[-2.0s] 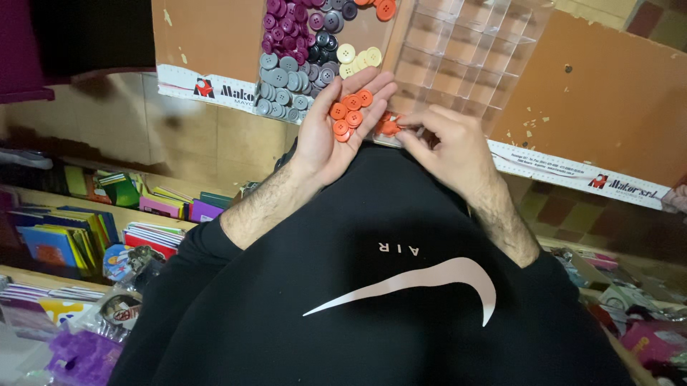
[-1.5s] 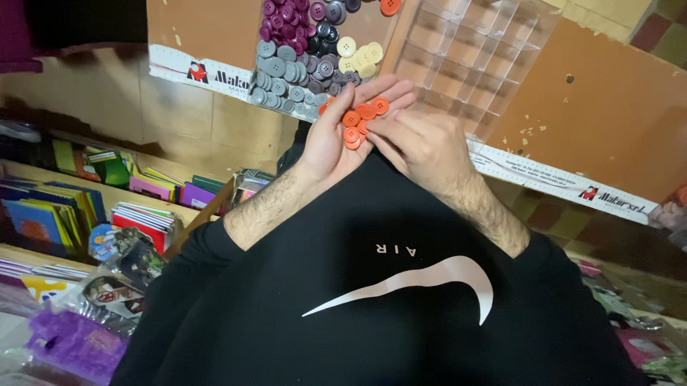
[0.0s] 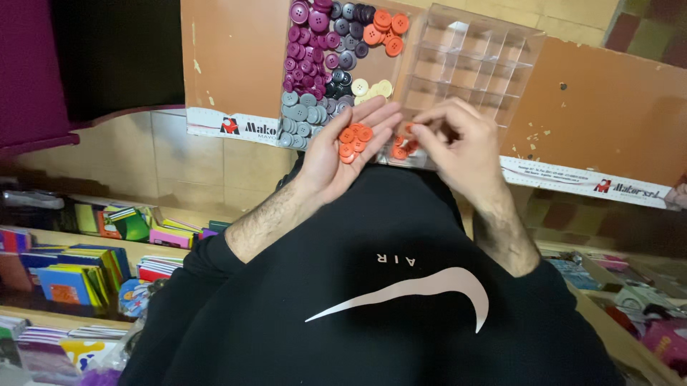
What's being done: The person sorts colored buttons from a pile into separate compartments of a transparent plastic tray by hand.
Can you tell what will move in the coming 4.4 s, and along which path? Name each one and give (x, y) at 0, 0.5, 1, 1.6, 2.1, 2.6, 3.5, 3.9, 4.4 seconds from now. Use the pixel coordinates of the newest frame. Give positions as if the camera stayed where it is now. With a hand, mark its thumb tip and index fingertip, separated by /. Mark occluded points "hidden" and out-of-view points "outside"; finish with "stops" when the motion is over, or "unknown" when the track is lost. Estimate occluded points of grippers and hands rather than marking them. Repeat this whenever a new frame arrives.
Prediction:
handful of small orange buttons: (353, 142) (356, 145) (362, 150) (351, 148) (358, 146) (351, 145) (362, 158) (362, 153) (354, 143)
left hand: (351, 106)/(384, 96) (353, 111)/(385, 102) (358, 114)/(392, 104) (346, 114)/(379, 101) (320, 101)/(388, 97) (335, 108)/(379, 97) (333, 108)/(401, 108) (334, 107)/(399, 105) (329, 99)/(384, 97)
right hand: (412, 125)/(414, 121) (418, 147)/(418, 143) (393, 147)/(389, 136) (421, 145)/(416, 142) (375, 151)/(378, 141) (404, 136)/(400, 133) (369, 150)/(369, 137) (379, 147)/(378, 144) (423, 153)/(424, 147)

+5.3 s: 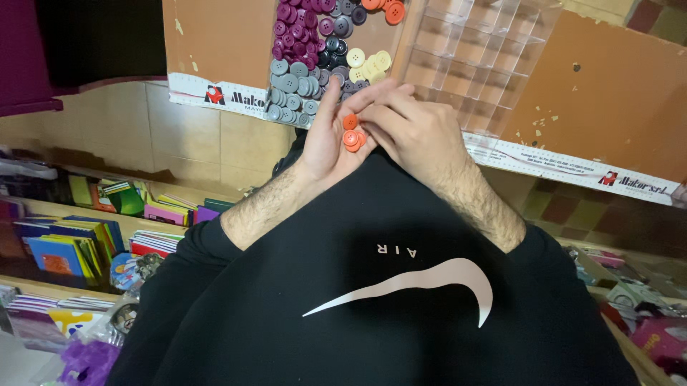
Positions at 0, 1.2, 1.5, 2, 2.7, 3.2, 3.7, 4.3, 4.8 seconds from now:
handful of small orange buttons: (352, 134) (356, 130) (338, 122) (352, 124) (353, 130) (347, 125) (352, 123) (347, 125) (350, 120)
small orange button: hidden hidden (339, 129) (353, 130) (424, 105) hidden hidden hidden hidden
left hand: (328, 77)/(395, 75) (340, 75)/(399, 78) (316, 69)/(372, 65) (331, 69)/(394, 68) (327, 72)/(388, 74) (316, 67)/(378, 68) (327, 73)/(388, 72) (324, 72)/(382, 70) (337, 77)/(393, 76)
right hand: (363, 120)/(362, 115) (377, 114)/(375, 109) (416, 123)/(418, 119) (354, 137)/(360, 122) (422, 108)/(424, 108) (407, 133)/(411, 129) (368, 147)/(372, 141) (402, 126)/(400, 120) (357, 133)/(355, 134)

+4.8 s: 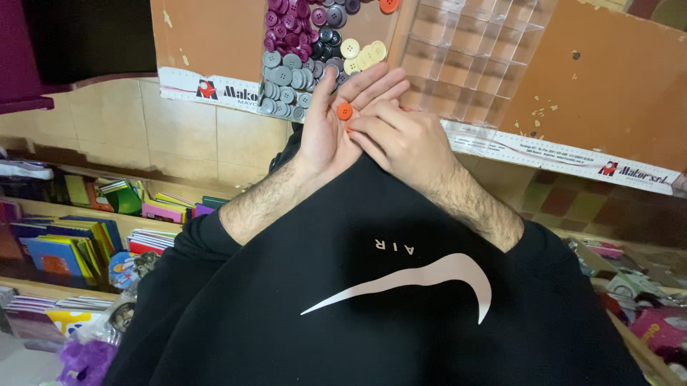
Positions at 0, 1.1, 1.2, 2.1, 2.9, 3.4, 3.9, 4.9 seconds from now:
handful of small orange buttons: (345, 113) (348, 114) (349, 111) (336, 109) (397, 116) stops
handful of large orange buttons: (389, 4) (389, 4) (389, 4) (389, 4) (389, 4) (389, 4) (389, 4) outside
small orange button: (350, 131) (354, 124) (358, 126) (397, 115) hidden hidden hidden hidden
left hand: (331, 69)/(388, 67) (326, 64)/(386, 60) (333, 66)/(391, 63) (320, 68)/(376, 62) (320, 76)/(349, 74) (367, 124)/(355, 144) (364, 127)/(340, 146) (356, 89)/(354, 95)
right hand: (352, 126)/(350, 127) (375, 126)/(382, 120) (356, 130)/(360, 119) (400, 114)/(401, 111) (403, 126)/(405, 121) (415, 133)/(415, 130) (369, 143)/(368, 137) outside

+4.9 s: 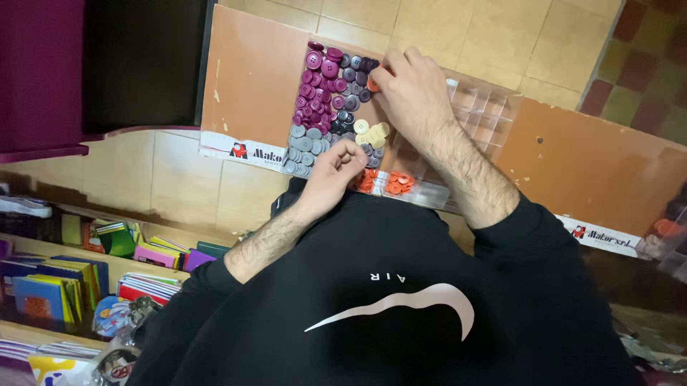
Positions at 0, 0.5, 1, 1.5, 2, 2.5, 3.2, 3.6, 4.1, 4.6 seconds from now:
handful of large orange buttons: (374, 84) (372, 81) (361, 157) (365, 166) (359, 181) (365, 185) (359, 193) (350, 192) (341, 183) (344, 183)
left hand: (364, 159)/(362, 164) (364, 149)/(362, 156) (333, 124)/(388, 131) (345, 134)/(389, 146) (355, 145)/(389, 151) (362, 148)/(392, 156) (359, 159)/(389, 165) (359, 163)/(376, 176) (353, 156)/(365, 168) (355, 157)/(366, 169)
right hand: (378, 87)/(383, 79) (381, 75)/(384, 79) (363, 160)/(360, 157) (368, 173)/(380, 174) (359, 182)/(362, 172) (368, 170)/(362, 167) (393, 173)/(394, 176) (396, 96)/(398, 82) (391, 105)/(397, 85) (387, 104)/(395, 86)

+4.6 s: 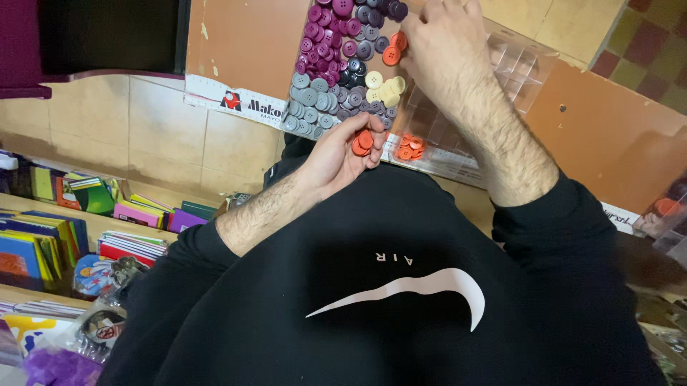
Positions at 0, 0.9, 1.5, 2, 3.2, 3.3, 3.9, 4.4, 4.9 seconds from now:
handful of large orange buttons: (363, 143) (362, 160) (356, 158) (355, 166) (365, 150) (366, 153) (368, 161) stops
left hand: (366, 115)/(379, 129) (360, 115)/(383, 131) (366, 125)/(379, 140) (362, 122)/(385, 131) (371, 120)/(384, 131) (372, 124)/(385, 130) (379, 130)/(392, 140) (378, 144)/(395, 143) (398, 149)/(400, 159)
right hand: (404, 56)/(416, 33) (357, 169)/(362, 151) (390, 58)/(393, 39) (357, 164)/(355, 154) (369, 155)/(378, 157) (365, 156)/(377, 156) (393, 147)/(387, 148) (453, 150)/(450, 144) (401, 151)/(403, 145)

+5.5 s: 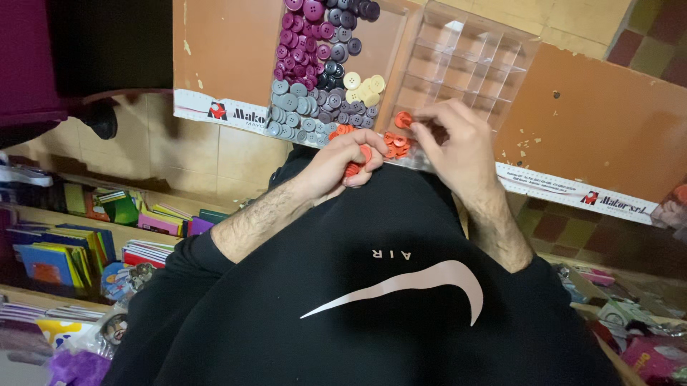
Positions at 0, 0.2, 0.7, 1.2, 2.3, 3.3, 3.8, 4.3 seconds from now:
handful of large orange buttons: (357, 161) (362, 157) (376, 162) (360, 160) (351, 152) (352, 153) (361, 147) (359, 148)
left hand: (367, 158)/(386, 149) (373, 151)/(389, 142) (392, 164)/(403, 167) (368, 159)/(393, 146) (352, 160)/(363, 118) (357, 152)/(382, 114) (377, 151)/(393, 114) (365, 156)/(388, 114)
right hand: (416, 124)/(414, 115) (400, 140)/(398, 134) (393, 158)/(388, 153) (420, 112)/(416, 106) (411, 133)/(404, 127) (406, 136)/(400, 125) (370, 153)/(368, 145) (405, 133)/(404, 127)

